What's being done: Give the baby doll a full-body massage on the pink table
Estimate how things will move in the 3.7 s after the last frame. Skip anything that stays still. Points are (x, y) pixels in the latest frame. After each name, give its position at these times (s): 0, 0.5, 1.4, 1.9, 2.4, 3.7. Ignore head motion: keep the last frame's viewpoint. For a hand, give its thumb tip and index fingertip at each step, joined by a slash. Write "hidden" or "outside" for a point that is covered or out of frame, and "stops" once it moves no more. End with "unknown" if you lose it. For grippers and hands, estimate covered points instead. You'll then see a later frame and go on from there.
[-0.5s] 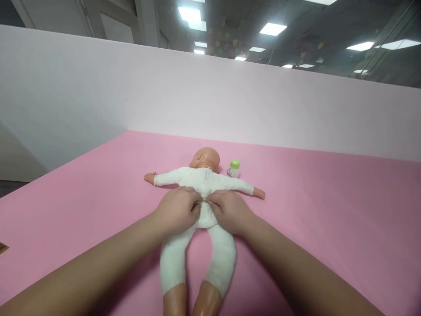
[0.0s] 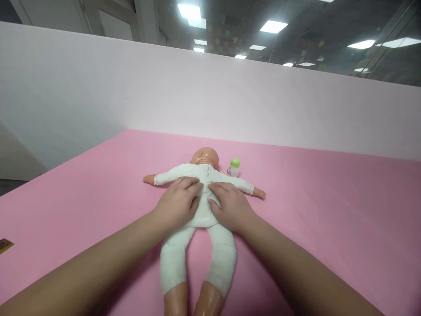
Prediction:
baby doll in white bodysuit: (205, 197) (203, 199) (203, 203) stops
left hand: (195, 195)/(203, 186) (194, 200)/(205, 194) (201, 197)/(201, 177) (201, 201)/(206, 183) stops
right hand: (212, 199)/(209, 186) (211, 203)/(205, 193) (211, 195)/(208, 182) (209, 197)/(203, 186) (207, 201)/(209, 179) (207, 201)/(201, 190)

